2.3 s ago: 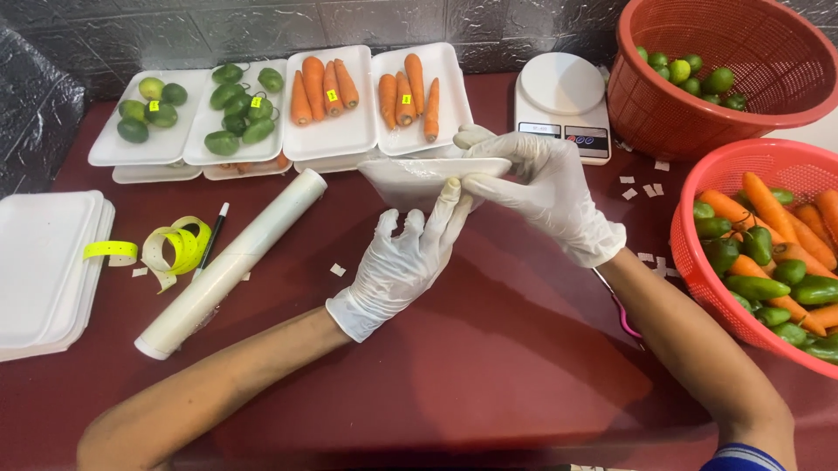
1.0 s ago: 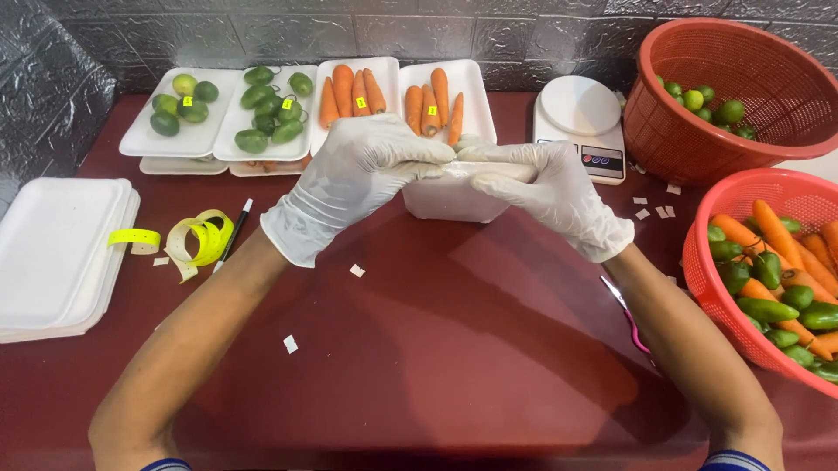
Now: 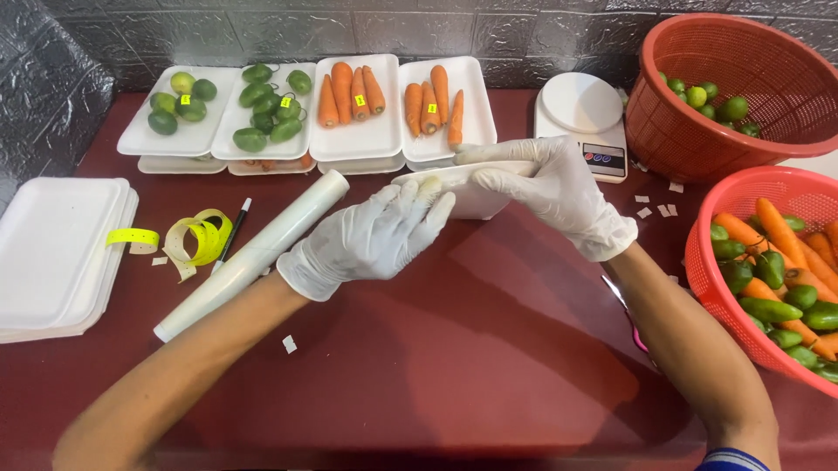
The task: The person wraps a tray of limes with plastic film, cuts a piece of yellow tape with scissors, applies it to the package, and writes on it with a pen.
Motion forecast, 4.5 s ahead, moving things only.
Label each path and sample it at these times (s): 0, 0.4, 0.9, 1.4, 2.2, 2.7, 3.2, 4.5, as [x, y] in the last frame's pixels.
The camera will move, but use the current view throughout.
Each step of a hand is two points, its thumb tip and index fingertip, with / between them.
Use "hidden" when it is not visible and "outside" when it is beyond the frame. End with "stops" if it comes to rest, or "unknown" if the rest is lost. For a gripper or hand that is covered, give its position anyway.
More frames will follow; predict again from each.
white foam tray of limes: [463, 188] [464, 187] [460, 187] [454, 193] [454, 192] [457, 184] [462, 180] [429, 174]
left hand: [432, 207]/[452, 196] [417, 217]/[451, 188] [417, 223]/[451, 194] [444, 180]/[445, 148] [432, 175]/[440, 149] [427, 165]/[433, 140] [427, 170]/[428, 146] [385, 179]/[379, 164]
right hand: [464, 177]/[461, 153] [467, 173]/[465, 144] [434, 175]/[442, 144] [442, 185]/[446, 161] [452, 185]/[445, 163] [528, 133]/[494, 112] [516, 167]/[510, 127] [466, 211]/[468, 174]

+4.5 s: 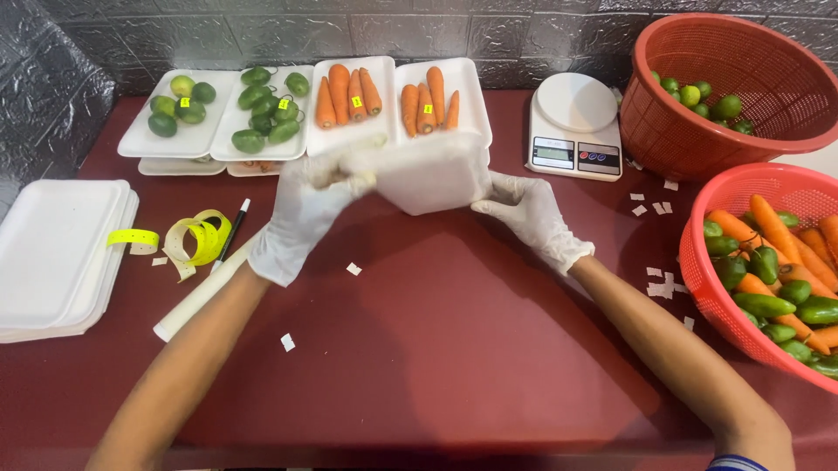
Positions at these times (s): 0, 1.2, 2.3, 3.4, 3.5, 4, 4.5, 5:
white foam tray of limes: [426, 173] [468, 275] [468, 287] [466, 223] [460, 209] [453, 190] [460, 195] [468, 244]
left hand: [382, 178]/[376, 163] [407, 224]/[411, 185] [437, 196]/[453, 197] [410, 184]/[432, 174] [397, 184]/[418, 167] [389, 177]/[413, 162] [387, 176]/[411, 166] [412, 187]/[428, 161]
right hand: [463, 209]/[465, 173] [527, 200]/[501, 206] [522, 196]/[491, 200] [522, 205]/[488, 199] [526, 204]/[487, 203] [544, 193]/[491, 197] [554, 191]/[509, 192] [557, 168]/[509, 203]

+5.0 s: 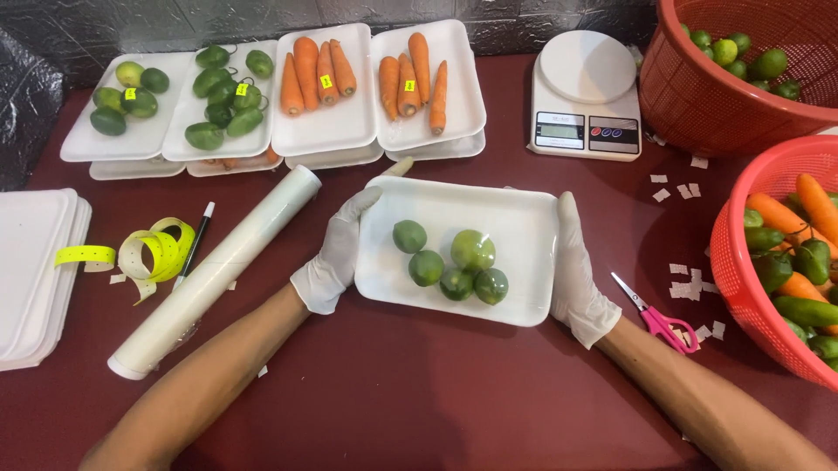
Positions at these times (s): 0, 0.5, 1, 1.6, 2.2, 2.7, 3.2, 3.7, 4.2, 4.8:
short yellow tape strip: [85, 255] [85, 255] [85, 255] [85, 255] [85, 255] [85, 255] [85, 255] [85, 255] [86, 260] [377, 313]
left hand: [385, 189]/[406, 154] [389, 196]/[414, 175] [371, 187]/[369, 158] [389, 156]/[383, 111] [385, 135]/[392, 101] [369, 222]/[363, 194] [368, 265]/[368, 243] [174, 221]/[171, 193] [104, 259]/[85, 266] [364, 328]/[364, 317]
right hand: [558, 165]/[501, 206] [559, 188]/[505, 183] [558, 200]/[567, 166] [553, 202]/[551, 172] [552, 200]/[548, 171] [558, 203]/[552, 174] [541, 211]/[541, 175] [452, 296]/[428, 304] [452, 293]/[439, 297] [441, 346]/[428, 308]

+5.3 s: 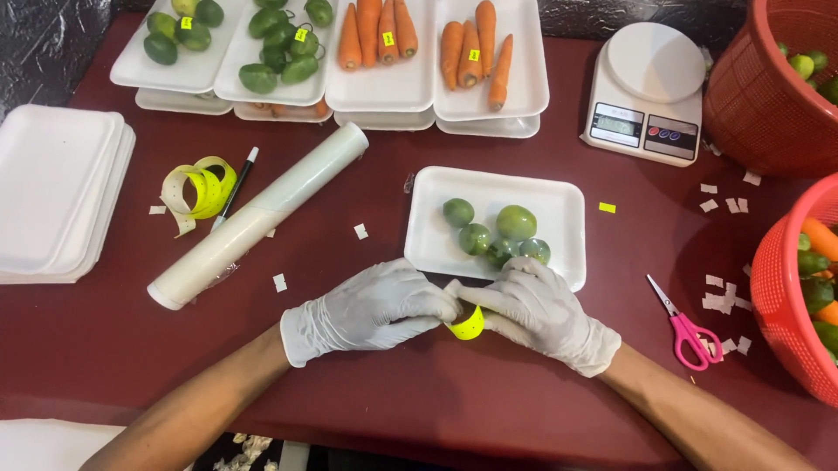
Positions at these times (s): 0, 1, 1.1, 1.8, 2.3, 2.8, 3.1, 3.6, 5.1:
short yellow tape strip: [466, 324] [460, 296] [450, 288] [436, 289] [436, 294] [434, 303] [444, 321] [443, 328] [442, 330]
pink-handled scissors: [682, 324] [682, 324] [682, 324] [672, 318] [668, 314] [497, 386] [476, 382] stops
left hand: [442, 318]/[449, 324] [462, 299]/[463, 297] [451, 292]/[450, 289] [438, 301]/[440, 296] [440, 305]/[446, 275] [443, 312]/[451, 264] [446, 330]/[457, 275] [446, 335]/[459, 337] [449, 339]/[460, 286]
right hand: [476, 319]/[463, 286] [487, 312]/[484, 287] [497, 297]/[497, 271] [694, 354]/[697, 332] [677, 350]/[681, 306] [488, 427]/[473, 363] [468, 415]/[448, 349] [467, 412]/[454, 352] [468, 407]/[461, 360]

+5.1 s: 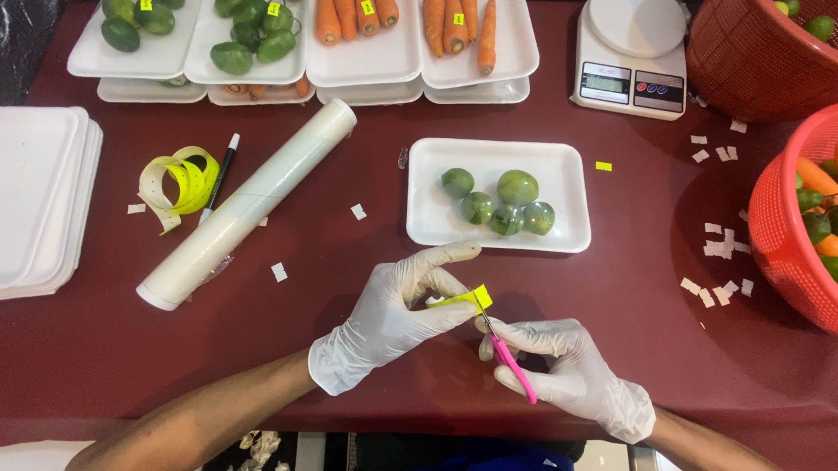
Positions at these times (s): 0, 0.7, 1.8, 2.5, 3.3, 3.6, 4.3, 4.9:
short yellow tape strip: [462, 300] [459, 300] [446, 306] stops
pink-handled scissors: [501, 347] [501, 349] [504, 315] [491, 300] stops
small yellow tape piece: hidden [479, 300] [453, 246] [466, 263] [465, 266] [466, 270] [475, 266] [502, 217]
left hand: [474, 306]/[479, 252] [470, 306]/[488, 286] [443, 246]/[453, 240] [463, 263]/[463, 251] [467, 271]/[463, 259] [470, 276]/[465, 260] [469, 270]/[478, 270] [504, 201]/[511, 196]
right hand: [497, 375]/[484, 328] [495, 375]/[480, 331] [508, 323]/[514, 310] [482, 263]/[471, 253] [471, 277]/[468, 277] [474, 278]/[468, 276] [477, 270]/[471, 273] [465, 307]/[467, 305]

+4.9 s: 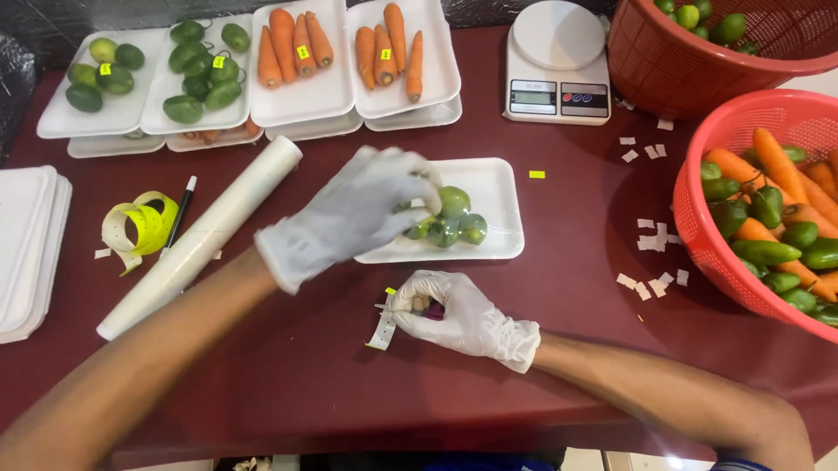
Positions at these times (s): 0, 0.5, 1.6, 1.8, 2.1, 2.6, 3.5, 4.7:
black pen with white cap: [179, 215] [179, 215] [179, 215] [179, 215] [179, 215] [179, 215] [185, 190] [429, 328]
small yellow tape piece: [433, 233] [453, 200] stops
left hand: [423, 218]/[426, 214] [473, 195]/[466, 172] [461, 205]/[456, 160] [458, 198]/[457, 151] [391, 237]/[398, 198] [265, 208]/[264, 186] [187, 205]/[171, 203] [390, 334]/[415, 312]
right hand: [394, 321]/[398, 319] [392, 320]/[399, 316] [396, 316]/[401, 312] [404, 309]/[405, 305] [402, 310]/[409, 305] [408, 296]/[392, 320] [409, 305]/[405, 314] [397, 353]/[387, 261]

